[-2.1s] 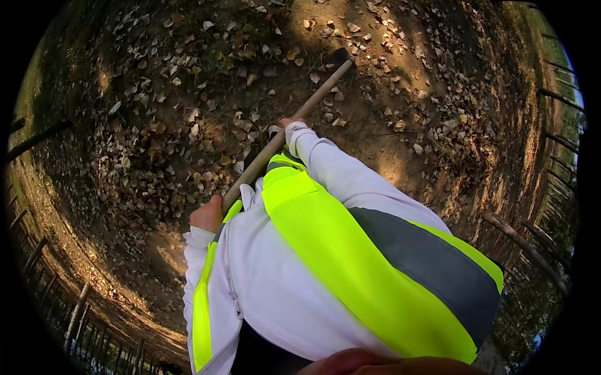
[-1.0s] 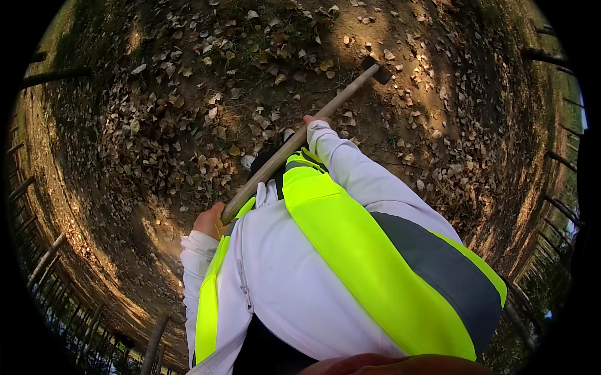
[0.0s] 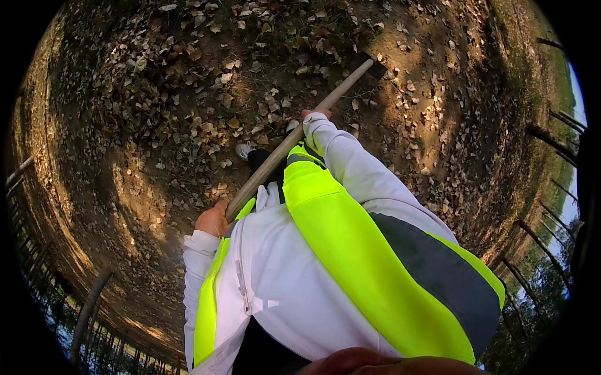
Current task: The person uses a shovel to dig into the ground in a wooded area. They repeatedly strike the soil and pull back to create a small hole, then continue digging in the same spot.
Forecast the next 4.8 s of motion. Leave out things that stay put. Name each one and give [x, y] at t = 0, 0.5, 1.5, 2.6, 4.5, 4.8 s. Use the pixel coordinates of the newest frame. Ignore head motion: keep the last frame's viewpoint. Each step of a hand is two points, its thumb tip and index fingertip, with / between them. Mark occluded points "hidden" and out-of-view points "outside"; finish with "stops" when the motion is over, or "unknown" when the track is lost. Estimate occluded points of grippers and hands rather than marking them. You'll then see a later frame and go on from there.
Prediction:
long wooden-handled hoe: [296, 135] [276, 151] [286, 134] [263, 147] [234, 162] [233, 166]
left hand: [235, 219]/[224, 211] [211, 236]/[202, 228] [226, 211]/[217, 203] [203, 240]/[196, 234] [182, 251]/[177, 246] [181, 255]/[174, 247]
right hand: [300, 113]/[319, 115] [281, 133]/[300, 132] [293, 116]/[310, 116] [254, 138]/[274, 139] [241, 148]/[257, 146] [242, 145]/[253, 147]

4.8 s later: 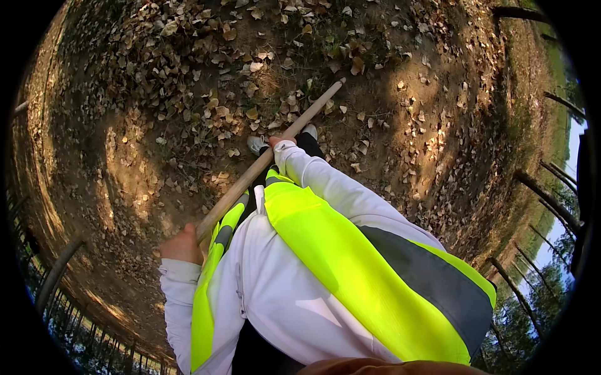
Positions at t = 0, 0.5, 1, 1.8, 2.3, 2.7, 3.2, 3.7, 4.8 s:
long wooden-handled hoe: [267, 157] [268, 143] [269, 145] [265, 147] [219, 160] [264, 136] [390, 82] [357, 114] [385, 103]
left hand: [198, 244]/[192, 234] [200, 229]/[195, 216] [203, 230]/[195, 221] [199, 230]/[194, 218] [172, 269]/[165, 257] [192, 260]/[186, 252] [341, 130]/[331, 118] [278, 168]/[273, 165] [335, 146]/[329, 136]
right hand: [271, 137]/[280, 142] [272, 125]/[284, 126] [277, 128]/[290, 130] [274, 126]/[289, 128] [218, 144]/[239, 142] [246, 141]/[265, 140] [383, 72]/[390, 80] [342, 110]/[354, 115] [374, 97]/[383, 103]

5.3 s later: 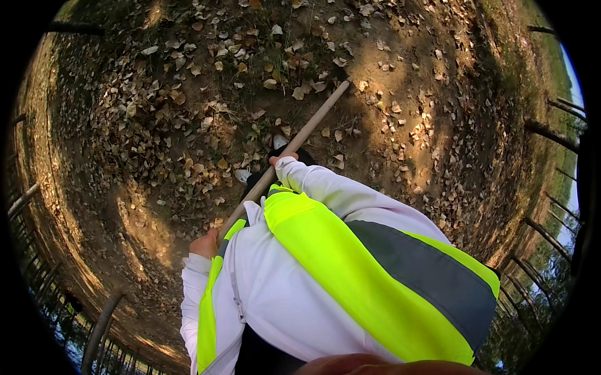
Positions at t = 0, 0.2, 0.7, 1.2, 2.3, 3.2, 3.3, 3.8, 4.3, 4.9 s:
long wooden-handled hoe: [284, 157] [292, 146] [291, 146] [303, 124] [292, 143] [255, 184] [263, 175] [299, 130] [304, 137] [288, 151]
left hand: [221, 242]/[215, 237] [231, 226]/[225, 221] [234, 229]/[228, 225] [252, 210]/[242, 201] [236, 231]/[230, 228] [206, 276]/[195, 270] [208, 269]/[200, 262] [253, 208]/[247, 197] [244, 211]/[240, 207] [230, 228]/[227, 223]
right hand: [268, 160]/[288, 157] [282, 145]/[301, 144] [279, 146]/[295, 143] [294, 125]/[310, 123] [279, 147]/[297, 144] [261, 160]/[277, 157] [269, 154]/[282, 152] [296, 123]/[313, 122] [298, 135]/[314, 134] [281, 150]/[296, 147]

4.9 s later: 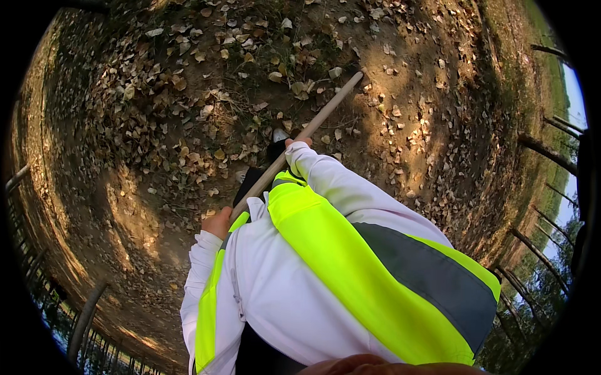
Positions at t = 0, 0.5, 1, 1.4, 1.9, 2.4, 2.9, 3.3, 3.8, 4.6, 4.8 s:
long wooden-handled hoe: [295, 145] [283, 160] [287, 159] [296, 145] [292, 154] [273, 172] [291, 151] [254, 173] [273, 162] [231, 190] [220, 206]
left hand: [232, 221]/[228, 215] [224, 247]/[218, 244] [216, 244]/[211, 240] [237, 225]/[231, 221] [226, 240]/[222, 237] [218, 262]/[212, 256] [234, 233]/[224, 225] [200, 268]/[193, 261] [223, 255]/[214, 246] [196, 258]/[187, 244] [196, 255]/[187, 242]
right hand: [285, 143]/[301, 141] [278, 152]/[297, 148] [291, 140]/[307, 137] [292, 132]/[309, 132] [290, 140]/[305, 139] [271, 156]/[284, 153] [294, 128]/[303, 130] [254, 156]/[271, 153] [277, 139]/[287, 140] [259, 142]/[252, 138] [230, 170]/[228, 172]

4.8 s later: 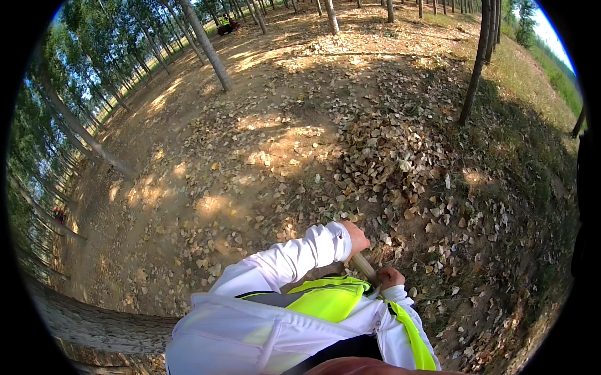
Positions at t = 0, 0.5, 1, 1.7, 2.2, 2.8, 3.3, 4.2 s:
long wooden-handled hoe: [368, 271] [355, 269] hidden hidden hidden hidden [390, 300] [368, 333]
left hand: [345, 251]/[356, 245] [338, 263]/[349, 258] [336, 266]/[346, 260] [332, 270]/[340, 264] [334, 272]/[336, 267] [358, 278]/[365, 271] [375, 295]/[388, 283] [313, 336]/[324, 323]
right hand: [382, 276]/[380, 274] [351, 276]/[355, 265] [340, 274]/[352, 265] [338, 275]/[349, 267] [335, 276]/[346, 269] [358, 281]/[368, 271] [382, 298]/[388, 293] [360, 334]/[365, 325]

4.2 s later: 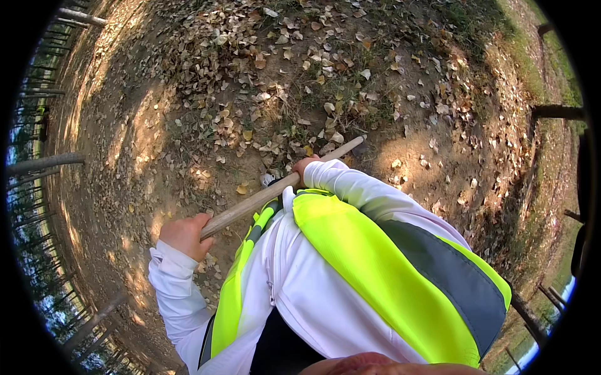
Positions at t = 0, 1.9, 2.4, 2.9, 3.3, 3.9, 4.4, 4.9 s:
long wooden-handled hoe: [285, 183] [311, 180] [301, 180] [331, 173] [304, 184] [315, 178] [313, 180] [280, 184]
left hand: [212, 242]/[206, 223] [233, 229]/[237, 205] [228, 241]/[231, 214] [255, 223]/[257, 205] [232, 238]/[234, 217] [245, 234]/[246, 213] [241, 234]/[241, 213] [210, 247]/[210, 225]
right hand: [299, 187]/[296, 176] [313, 183]/[306, 179] [306, 183]/[298, 178] [337, 174]/[331, 170] [311, 187]/[304, 182] [322, 178]/[317, 175] [320, 181]/[313, 176] [288, 184]/[283, 181]

